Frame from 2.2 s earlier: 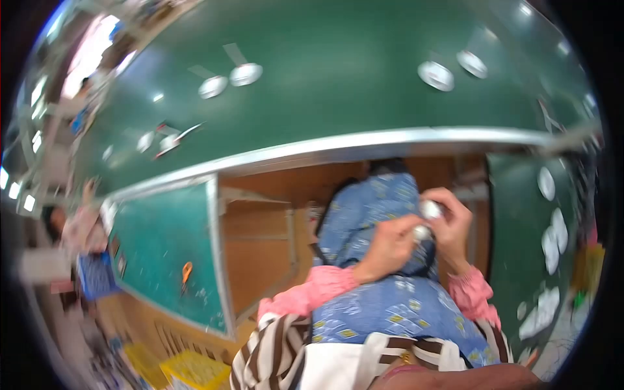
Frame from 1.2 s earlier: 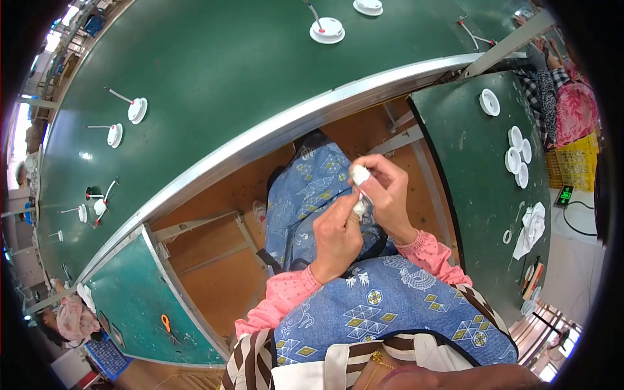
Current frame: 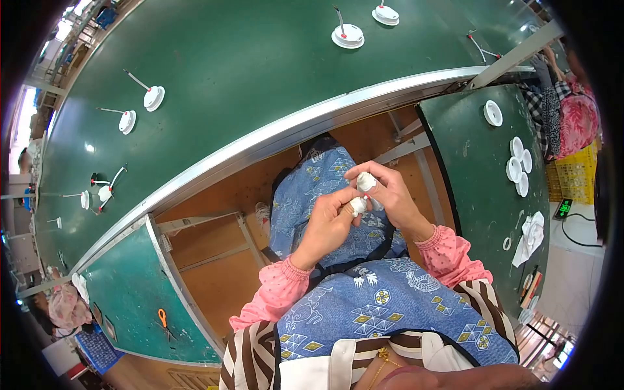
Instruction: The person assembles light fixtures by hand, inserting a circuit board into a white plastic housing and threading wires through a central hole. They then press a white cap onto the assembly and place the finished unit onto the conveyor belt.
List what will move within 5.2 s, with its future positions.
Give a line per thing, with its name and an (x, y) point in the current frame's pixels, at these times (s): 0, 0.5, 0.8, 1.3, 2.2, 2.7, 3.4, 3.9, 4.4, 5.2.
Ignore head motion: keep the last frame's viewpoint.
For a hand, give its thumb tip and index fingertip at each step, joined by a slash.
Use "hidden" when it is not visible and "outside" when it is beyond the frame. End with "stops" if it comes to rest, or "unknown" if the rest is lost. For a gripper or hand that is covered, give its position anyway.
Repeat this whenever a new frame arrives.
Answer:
white round light housing with wire: (368, 189) (375, 192) (367, 199) (381, 188) (362, 173) (359, 177) (363, 180) (353, 183) (346, 178) (324, 175)
left hand: (361, 203)/(370, 207) (347, 203)/(358, 197) (367, 207)/(363, 180) (376, 200)/(369, 175) (358, 186)/(348, 159) (353, 183)/(349, 164) (356, 181)/(358, 166) (343, 179)/(345, 169) (335, 178)/(333, 167) (313, 183)/(306, 160)
right hand: (362, 183)/(352, 179) (366, 210)/(362, 174) (367, 208)/(365, 163) (399, 192)/(401, 175) (382, 174)/(384, 168) (374, 171)/(375, 155) (373, 176)/(373, 168) (358, 174)/(357, 168) (354, 175)/(348, 165) (334, 168)/(330, 161)

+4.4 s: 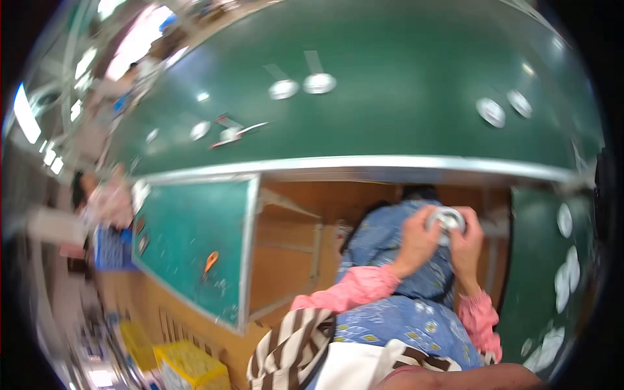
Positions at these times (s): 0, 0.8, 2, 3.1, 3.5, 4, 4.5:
white round light housing with wire: (446, 223) (439, 208) (440, 209) (451, 209) (440, 217) (445, 237) (443, 231)
left hand: (438, 220)/(440, 211) (427, 214)/(429, 195) (429, 210)/(429, 195) (420, 214)/(424, 192) (421, 218)/(429, 213) (428, 224)/(437, 223) (430, 232)/(435, 230)
right hand: (452, 224)/(451, 215) (444, 211)/(443, 204) (442, 209)/(441, 205) (452, 206)/(448, 196) (451, 221)/(446, 184) (451, 221)/(442, 221) (451, 215)/(444, 215)

